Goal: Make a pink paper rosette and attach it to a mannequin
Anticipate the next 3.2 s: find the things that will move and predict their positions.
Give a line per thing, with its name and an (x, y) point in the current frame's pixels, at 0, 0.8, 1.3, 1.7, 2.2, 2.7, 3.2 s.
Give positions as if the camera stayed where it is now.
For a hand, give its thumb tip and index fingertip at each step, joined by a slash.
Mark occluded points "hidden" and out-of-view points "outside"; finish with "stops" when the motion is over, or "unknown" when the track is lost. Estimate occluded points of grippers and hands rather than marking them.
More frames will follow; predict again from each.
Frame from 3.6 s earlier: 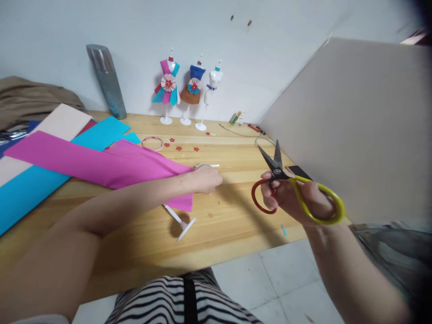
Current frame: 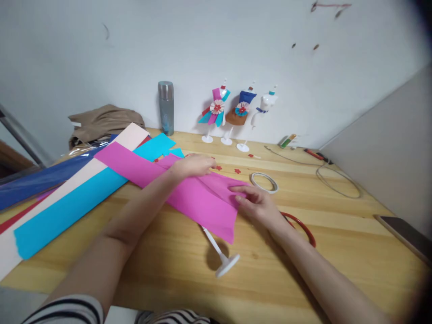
red and yellow scissors: (296, 227) (296, 227) (296, 227) (296, 227) (296, 227) (288, 223) (282, 220)
left hand: (209, 171)/(214, 172) (211, 163)/(205, 169) (207, 159)/(205, 161) (209, 154)/(204, 161) (208, 161)/(204, 164) (207, 155)/(209, 161) (207, 156)/(205, 162)
right hand: (233, 196)/(227, 191) (242, 190)/(238, 177) (246, 188)/(242, 176) (248, 185)/(248, 174) (257, 183)/(257, 173) unknown

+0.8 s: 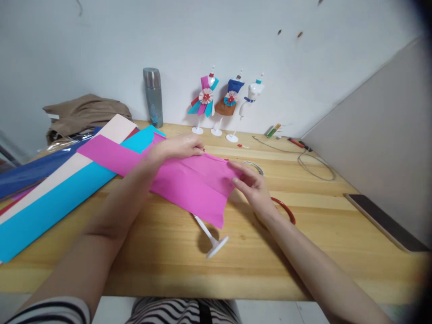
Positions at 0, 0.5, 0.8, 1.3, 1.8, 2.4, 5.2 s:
pink crepe paper sheet: (172, 175) (173, 177) (174, 176) (172, 177) (169, 177) (167, 174) (173, 163)
red and yellow scissors: (277, 209) (277, 209) (277, 209) (277, 209) (271, 205) (267, 203) (263, 181)
left hand: (201, 153)/(195, 159) (197, 149)/(194, 151) (198, 144)/(194, 151) (197, 151)/(194, 154) (197, 145)/(199, 151) (196, 146)/(194, 153) (191, 135)/(186, 142)
right hand: (230, 178)/(227, 165) (234, 175)/(230, 164) (237, 173)/(236, 162) (245, 170)/(244, 161) unknown

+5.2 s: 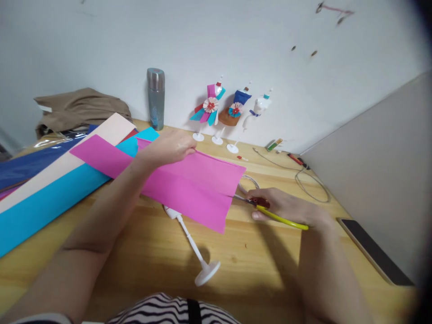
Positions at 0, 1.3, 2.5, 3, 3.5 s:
pink crepe paper sheet: (169, 180) (169, 180) (169, 180) (169, 180) (159, 187)
left hand: (191, 148)/(185, 154) (191, 149)/(183, 158) (191, 150)/(184, 158) (191, 153)/(184, 161) (176, 172)/(169, 172)

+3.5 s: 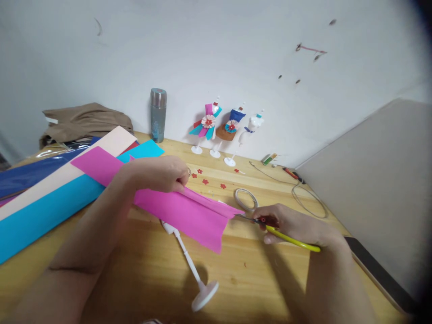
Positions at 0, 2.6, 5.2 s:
pink crepe paper sheet: (159, 200) (160, 210) hidden
red and yellow scissors: (267, 226) hidden (227, 225)
left hand: (175, 185)/(168, 185) (182, 194)/(181, 198) unknown

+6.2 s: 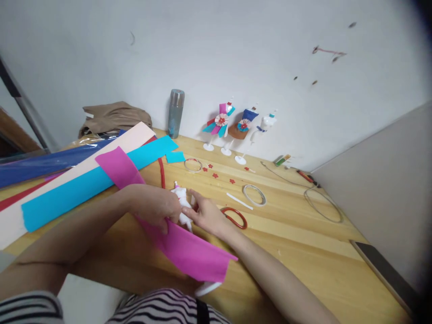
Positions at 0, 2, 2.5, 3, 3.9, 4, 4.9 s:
pink crepe paper sheet: (159, 232) (157, 210) (158, 208) (163, 219) stops
white mini mannequin with pink collar: (184, 212) (245, 128) (251, 123) stops
white mini mannequin with teal collar: (261, 130) (261, 130) (265, 123) (307, 133) (214, 160) (215, 160) (225, 155)
small dark blue paper strip: (261, 129) hidden hidden (313, 143) (224, 161) (225, 161) (231, 159)
left hand: (164, 224)/(158, 227) (175, 228)/(176, 224) (179, 227)/(178, 224) unknown
right hand: (181, 210)/(186, 193) (238, 143)/(244, 139) (246, 142)/(249, 143) (263, 151)/(258, 156) (201, 194)/(205, 209) (202, 194)/(206, 210) (211, 186)/(216, 197)

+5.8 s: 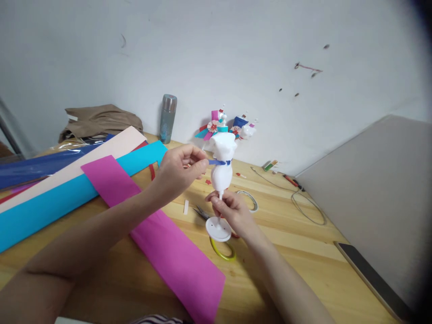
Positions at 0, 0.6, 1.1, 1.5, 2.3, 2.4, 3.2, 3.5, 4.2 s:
white mini mannequin with teal collar: (222, 166) (219, 172) (224, 174) (230, 169) (216, 187) (216, 187) (214, 192) (213, 195) (232, 183)
small dark blue paper strip: (217, 162) (218, 171) (220, 173) (217, 169) (207, 156) (207, 156) (208, 160) (209, 163) (200, 152)
left hand: (209, 164)/(204, 163) (210, 171)/(204, 176) (212, 174)/(205, 180) (215, 172)/(210, 177) (207, 159)/(201, 161) (207, 160)/(199, 164) (210, 169)/(204, 169) (211, 169)/(202, 172) (205, 155)/(197, 160)
right hand: (208, 197)/(212, 206) (207, 201)/(209, 202) (210, 197)/(215, 197) (218, 195)/(213, 193) (206, 211)/(210, 207) (205, 212)/(210, 207) (203, 213)/(210, 214) (200, 216)/(208, 218) (211, 203)/(211, 192)

